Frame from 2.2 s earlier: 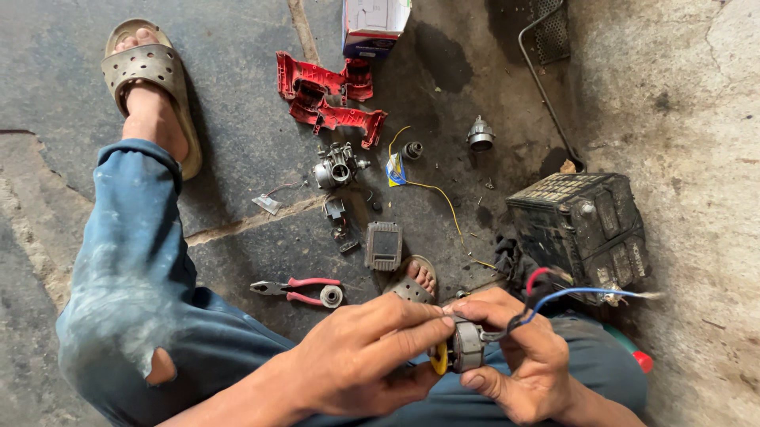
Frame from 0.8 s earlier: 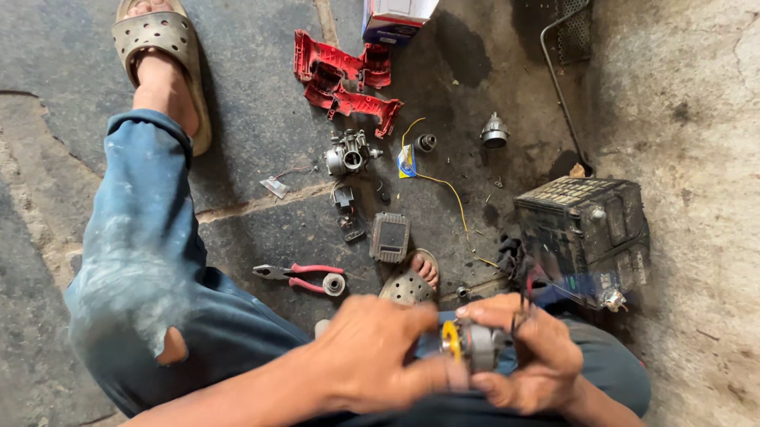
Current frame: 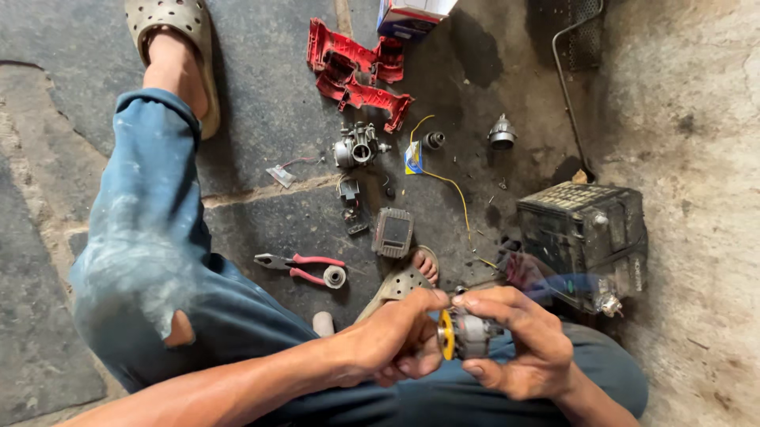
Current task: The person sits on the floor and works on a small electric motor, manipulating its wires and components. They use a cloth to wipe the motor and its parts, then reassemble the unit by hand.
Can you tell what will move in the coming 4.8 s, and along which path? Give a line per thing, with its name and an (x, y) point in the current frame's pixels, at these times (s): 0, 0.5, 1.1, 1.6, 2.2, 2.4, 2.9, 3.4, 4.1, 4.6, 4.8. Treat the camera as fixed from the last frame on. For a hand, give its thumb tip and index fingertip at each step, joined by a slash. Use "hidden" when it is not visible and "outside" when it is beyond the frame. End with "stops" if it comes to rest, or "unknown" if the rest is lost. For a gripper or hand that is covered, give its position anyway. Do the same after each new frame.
motor rotor with yellow fan: (449, 334) (460, 340) (453, 338) (457, 335) (435, 367) (442, 365) (450, 337) (438, 339) (421, 343) (430, 339) (428, 357)
grey motor stator with wires: (473, 336) (481, 323) (475, 335) (484, 326) (466, 366) (474, 362) (484, 342) (467, 356) (563, 361) (526, 369) (527, 364)
left hand: (464, 339)/(446, 350) (444, 343)/(443, 310) (452, 303)/(428, 362) (444, 351)/(449, 297) (436, 402)/(400, 361) (442, 360)/(425, 391) (441, 382)/(431, 315) (431, 369)/(421, 326) (410, 378)/(411, 314) (402, 367)/(421, 304) (404, 375)/(418, 339)
right hand: (467, 365)/(478, 302) (490, 342)/(475, 297) (472, 366)/(487, 312) (492, 348)/(481, 292) (473, 416)/(471, 324) (466, 403)/(475, 323) (490, 375)/(481, 310) (478, 372)/(450, 340) (623, 370)/(537, 339) (563, 392)/(506, 341) (565, 381)/(503, 330)

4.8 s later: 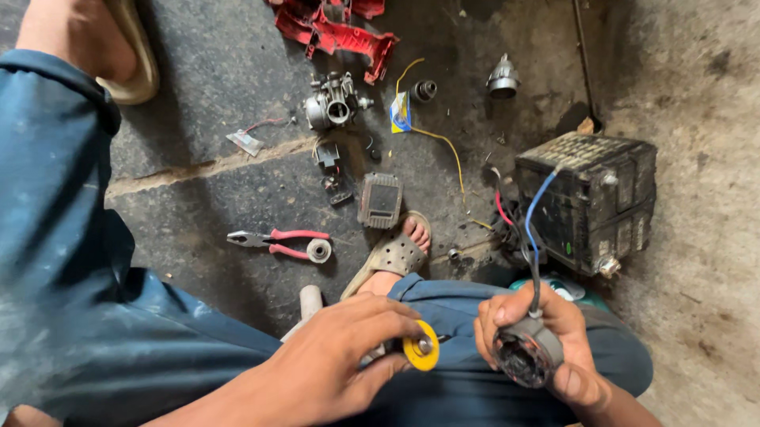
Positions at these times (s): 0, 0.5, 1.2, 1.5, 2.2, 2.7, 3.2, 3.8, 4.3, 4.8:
motor rotor with yellow fan: (422, 345) (370, 234) (460, 277) (452, 281) (301, 273) (328, 250) (353, 282) (391, 278) (422, 267) (403, 262)
grey motor stator with wires: (528, 353) (558, 345) (483, 295) (465, 302) (452, 220) (438, 217) stops
dark grey cloth: (517, 231) (517, 231) (517, 231) (517, 231) (517, 231) (517, 231) (509, 233) (615, 269) (478, 291) (421, 247)
left hand: (397, 364)/(410, 328) (362, 257)/(361, 240) (437, 292)/(433, 272) (422, 310)/(419, 283) (291, 281)/(289, 272) (311, 271)/(309, 262) (335, 308)/(330, 299) (368, 299)/(361, 291) (405, 291)/(400, 276) (388, 287)/(380, 275)
right hand: (570, 376)/(502, 314) (590, 377)/(540, 299) (458, 324)/(498, 273) (443, 340)/(472, 273) (428, 215)/(455, 185) (473, 244)/(494, 233) (511, 236)/(541, 242) (720, 274)/(655, 249) (566, 247)/(529, 236) (485, 288)/(478, 287)

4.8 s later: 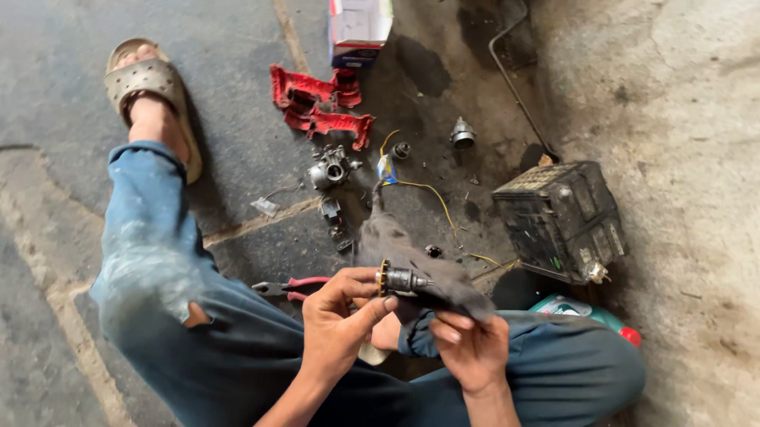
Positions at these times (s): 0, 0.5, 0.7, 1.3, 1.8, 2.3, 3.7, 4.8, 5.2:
motor rotor with yellow fan: (399, 280) (409, 290) (410, 287) (436, 269) (438, 272) (456, 294) (388, 258) (408, 248) (409, 298)
dark grey cloth: (416, 270) (426, 302) (441, 295) (426, 290) (404, 300) (436, 320) (408, 242) (463, 251) (413, 289)
left hand: (390, 304)/(382, 294) (404, 312)/(396, 308) (401, 316)/(397, 303) (397, 328)/(396, 291) (409, 358)/(398, 355) (398, 358)/(400, 335) (385, 286)/(382, 216) (394, 282)/(398, 228) (413, 321)/(415, 307)
right hand: (480, 301)/(471, 299) (436, 335)/(452, 310) (421, 322)/(434, 282) (444, 295)/(445, 262) (449, 291)/(437, 275) (471, 321)/(449, 286) (412, 267)/(403, 230) (468, 270)/(480, 234) (427, 329)/(440, 311)

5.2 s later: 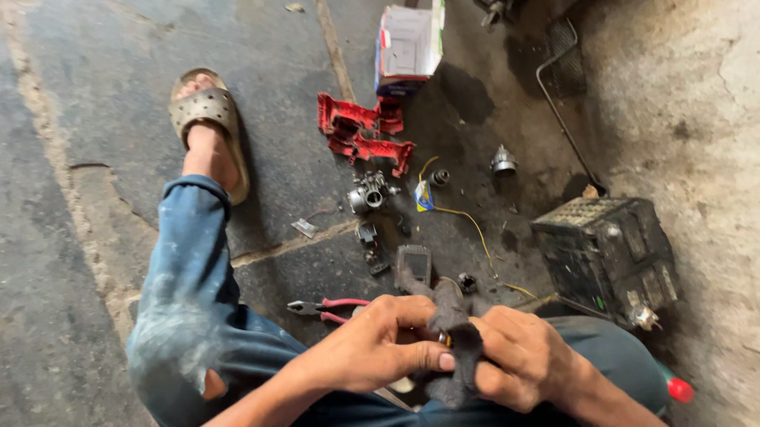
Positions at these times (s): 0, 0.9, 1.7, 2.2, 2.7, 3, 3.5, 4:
motor rotor with yellow fan: (446, 339) (482, 359) hidden hidden hidden (488, 385) (462, 385) (436, 386)
dark grey cloth: (451, 332) (507, 350) hidden hidden hidden (506, 379) (473, 375) (521, 360)
left hand: (450, 364)/(452, 348) (471, 367)/(501, 326) (437, 270)/(453, 250) (424, 278)/(441, 264) (461, 300)/(479, 287) (470, 364)/(494, 347) (435, 394)/(442, 385) (407, 405)/(428, 351)
right hand: (464, 373)/(479, 358) (510, 352)/(496, 312) unknown

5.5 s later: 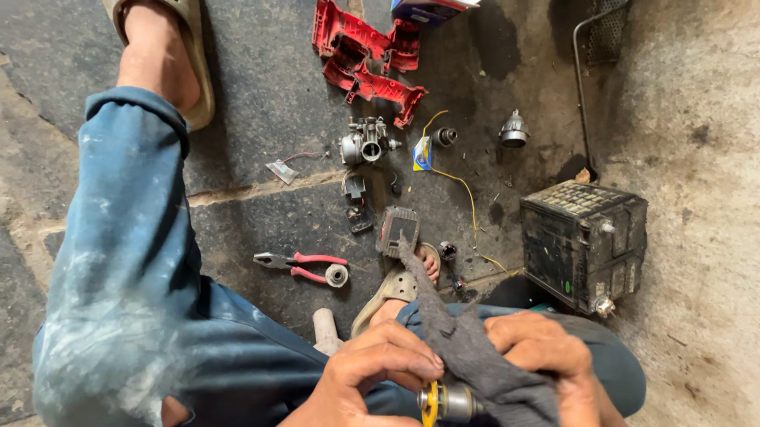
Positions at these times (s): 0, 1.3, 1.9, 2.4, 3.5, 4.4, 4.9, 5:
motor rotor with yellow fan: (450, 403) (448, 382) (462, 399) (432, 368) (442, 380) (409, 395) (393, 347) (411, 351)
dark grey cloth: (487, 362) (466, 341) (470, 366) (488, 342) (463, 359) (481, 410) (428, 305) (425, 305)
left hand: outside/(432, 372) (431, 413)/(432, 357) (440, 419)/(446, 387) (422, 393)/(404, 355) (426, 415)/(427, 351) (380, 400)/(407, 366) (359, 361)/(367, 305) (376, 362)/(385, 302)
right hand: (561, 424)/(504, 382) (500, 410)/(489, 374) (506, 415)/(492, 369) (515, 411)/(510, 375) (462, 398)/(470, 365) (424, 362)/(414, 349) (379, 312)/(380, 286) (396, 280)/(402, 264)

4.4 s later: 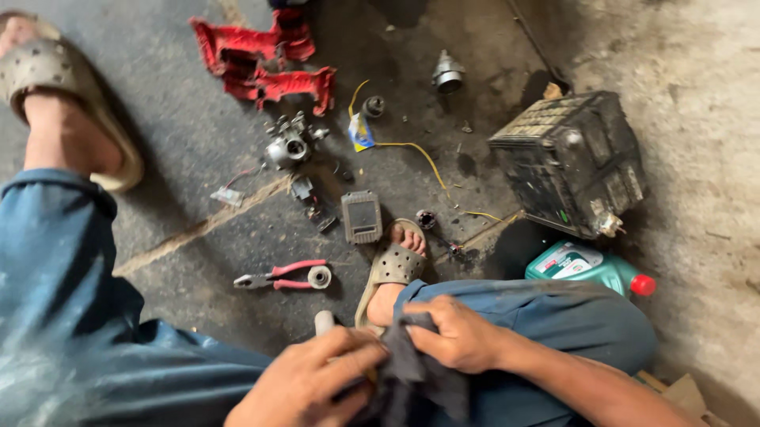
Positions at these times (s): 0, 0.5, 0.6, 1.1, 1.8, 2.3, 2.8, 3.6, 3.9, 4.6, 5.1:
motor rotor with yellow fan: (373, 375) (293, 335) (305, 334) (274, 232) hidden hidden hidden hidden (283, 238) stops
grey motor stator with wires: (426, 219) (426, 219) (426, 219) (426, 219) (426, 219) (426, 219) (426, 219) (426, 219) (426, 219) (426, 219) (414, 234)
dark grey cloth: (418, 374) (347, 282) (343, 284) (334, 296) (374, 323) (468, 263) (496, 264) (664, 343) outside (702, 336) (647, 353)
left hand: (365, 386)/(377, 346) (299, 355)/(266, 301) (314, 352)/(280, 293) (299, 208)/(291, 183) (331, 214)/(334, 173) (404, 213)/(399, 197) (420, 209)/(406, 196) (496, 197)/(492, 186) (613, 236)/(601, 219) (419, 227)/(432, 196) (410, 237)/(433, 209)
right hand: (411, 336)/(402, 326) (355, 300)/(354, 274) (366, 263)/(372, 246) (284, 324)/(273, 284) (427, 297)/(412, 290) (463, 203)/(470, 195) (438, 197)/(434, 187) (554, 246)/(536, 221) (627, 273)/(615, 231) (608, 298)/(600, 258) (572, 294)/(567, 253)

